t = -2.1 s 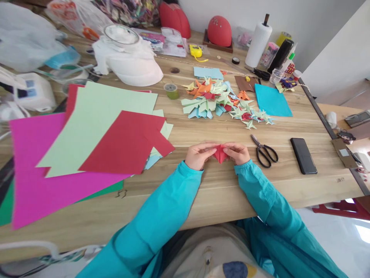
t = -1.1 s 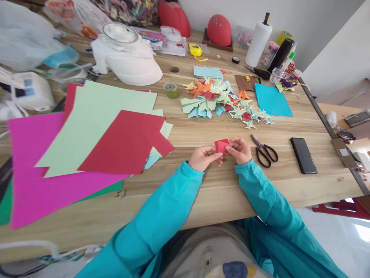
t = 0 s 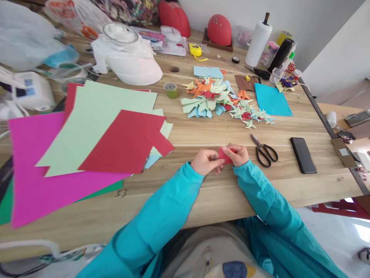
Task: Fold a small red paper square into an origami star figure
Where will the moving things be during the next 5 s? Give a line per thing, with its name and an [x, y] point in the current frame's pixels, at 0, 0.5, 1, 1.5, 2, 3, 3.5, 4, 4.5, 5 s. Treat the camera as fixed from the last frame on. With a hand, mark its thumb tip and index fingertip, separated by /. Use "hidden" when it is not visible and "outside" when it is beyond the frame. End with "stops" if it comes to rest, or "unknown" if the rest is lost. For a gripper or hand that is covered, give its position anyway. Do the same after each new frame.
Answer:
small folded red origami paper: [224, 155] [222, 147] [221, 149] [222, 149] [224, 150] [224, 147] [223, 145] [222, 143] [223, 147] [219, 153]
left hand: [230, 162]/[222, 165] [227, 156]/[222, 158] [227, 157]/[223, 159] [227, 157]/[223, 161] [228, 159]/[224, 161] [228, 156]/[222, 160] [225, 152]/[222, 155] [218, 146]/[217, 143] [222, 152]/[214, 160] [220, 150]/[216, 148]
right hand: [222, 148]/[225, 157] [220, 150]/[223, 155] [225, 145]/[225, 156] [225, 144]/[223, 154] [223, 147]/[223, 153] [222, 148]/[223, 152] [228, 141]/[225, 153] [228, 142]/[226, 146] [227, 143]/[227, 144] [222, 149]/[222, 145]

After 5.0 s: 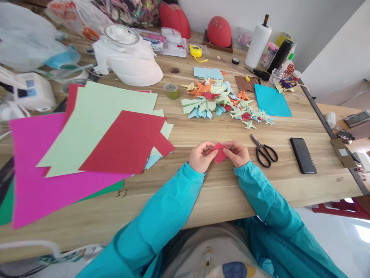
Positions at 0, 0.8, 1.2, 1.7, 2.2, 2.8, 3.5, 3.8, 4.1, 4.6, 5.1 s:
small folded red origami paper: [219, 153] [219, 156] [223, 153] [221, 153] [223, 151] [221, 152] [221, 154] [221, 157] [221, 155] [218, 163] [223, 153]
left hand: [220, 150]/[216, 148] [220, 151]/[219, 147] [224, 159]/[224, 144] [222, 153]/[221, 144] [225, 161]/[224, 142] [221, 149]/[221, 147] [218, 153]/[220, 146] [219, 152]/[220, 149] [220, 151]/[220, 149] [222, 151]/[224, 150] [214, 143]/[216, 143]
right hand: [223, 149]/[222, 146] [223, 150]/[222, 148] [227, 147]/[227, 145] [224, 148]/[224, 148] [226, 146]/[225, 146] [228, 144]/[223, 151] [221, 153]/[223, 151] [221, 153]/[222, 151] [220, 152]/[221, 152] [217, 157]/[220, 159] [221, 150]/[222, 149]

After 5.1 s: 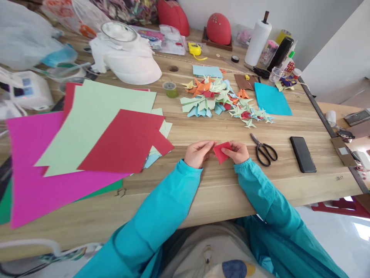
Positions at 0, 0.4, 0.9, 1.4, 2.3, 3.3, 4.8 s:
left hand: [214, 142]/[216, 142] [216, 145]/[220, 145] [221, 148]/[220, 146] [220, 149]/[218, 148] [222, 151]/[222, 150] [220, 148]/[217, 145] [220, 149]/[219, 145]

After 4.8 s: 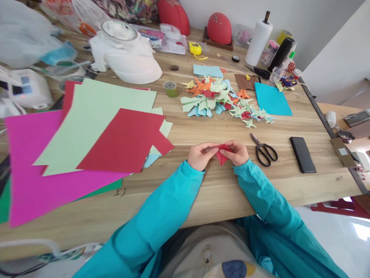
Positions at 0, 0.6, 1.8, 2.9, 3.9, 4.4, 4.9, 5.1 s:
left hand: [220, 149]/[219, 145] [218, 147]/[215, 143] [222, 153]/[220, 147] [223, 152]/[223, 148] [219, 150]/[222, 149] [214, 144]/[212, 143] [220, 148]/[218, 142] [224, 152]/[221, 147]
right hand: [220, 151]/[222, 147] [227, 144]/[222, 144] [220, 150]/[221, 150] [218, 154]/[219, 153] [221, 153]/[223, 151] [222, 152]/[224, 151] [220, 151]/[223, 151] [219, 153]/[222, 153]

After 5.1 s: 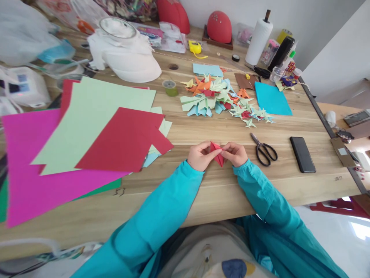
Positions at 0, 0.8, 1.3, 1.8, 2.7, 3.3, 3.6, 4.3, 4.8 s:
small folded red origami paper: [218, 154] [215, 156] [213, 158] [216, 157] [214, 159] [212, 159] [219, 150] [215, 149] [211, 146]
left hand: [223, 152]/[221, 146] [221, 148]/[218, 153] [214, 143]/[215, 149] [223, 152]/[219, 152] [212, 142]/[215, 149] [213, 142]/[214, 148] [220, 148]/[219, 145] [221, 149]/[219, 149] [216, 144]/[216, 146]
right hand: [219, 152]/[222, 153] [218, 154]/[220, 156] [216, 157]/[219, 159] [217, 156]/[222, 156] [216, 158]/[220, 159] [215, 157]/[219, 157] [222, 147]/[223, 150] [213, 157]/[217, 161] [214, 159]/[219, 163]

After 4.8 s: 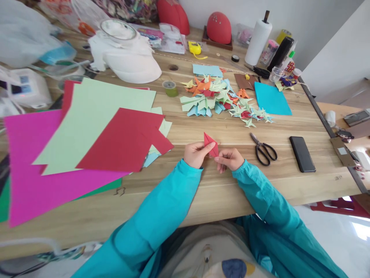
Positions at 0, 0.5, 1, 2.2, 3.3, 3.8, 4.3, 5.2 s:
small folded red origami paper: [211, 146] [213, 147] [211, 151] [214, 146] [213, 148] [213, 150] [211, 150] [218, 158]
left hand: [216, 144]/[215, 146] [222, 151]/[219, 147] [213, 141]/[215, 149] [210, 137]/[213, 150] [217, 146]/[214, 147] [214, 141]/[214, 152] [220, 148]/[218, 154] [223, 154]/[220, 160]
right hand: [214, 159]/[218, 163] [212, 159]/[216, 162] [210, 163]/[217, 165] [215, 156]/[220, 160] [214, 160]/[214, 160] [214, 156]/[215, 161] [212, 158]/[213, 163] [221, 146]/[219, 157]

